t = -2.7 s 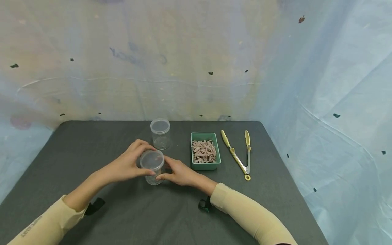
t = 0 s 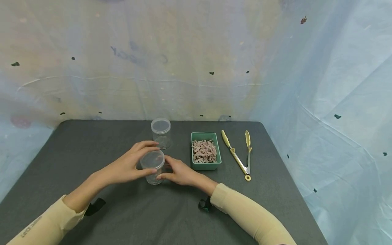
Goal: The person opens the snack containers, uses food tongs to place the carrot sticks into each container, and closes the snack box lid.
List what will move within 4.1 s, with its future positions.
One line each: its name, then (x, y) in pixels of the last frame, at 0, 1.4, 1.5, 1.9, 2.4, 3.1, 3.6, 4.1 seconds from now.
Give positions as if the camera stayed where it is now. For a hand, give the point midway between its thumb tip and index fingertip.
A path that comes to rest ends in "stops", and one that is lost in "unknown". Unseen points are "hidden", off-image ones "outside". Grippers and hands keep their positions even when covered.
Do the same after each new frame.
clear round plastic lid: (152, 159) (152, 157) (151, 157) (144, 153) (128, 157) (122, 169) (122, 173) (122, 174)
left hand: (155, 162) (153, 161) (153, 160) (145, 155) (130, 158) (124, 170) (123, 175) (124, 162)

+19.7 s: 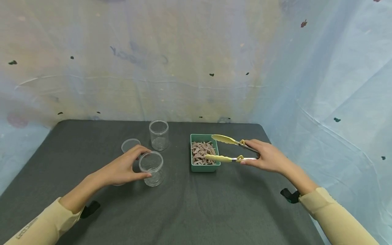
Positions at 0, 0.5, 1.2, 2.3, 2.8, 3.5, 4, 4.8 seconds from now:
metal tongs with yellow tips: (241, 150) (231, 150) (229, 149) (235, 144) (232, 142) (209, 140) (189, 144) (182, 154)
small bunch of pinkish food strips: hidden hidden (204, 152) (208, 145) (204, 144) (178, 145) (158, 152) (153, 162)
right hand: (240, 153) (230, 152) (229, 152) (235, 147) (232, 145) (209, 143) (189, 147) (183, 157)

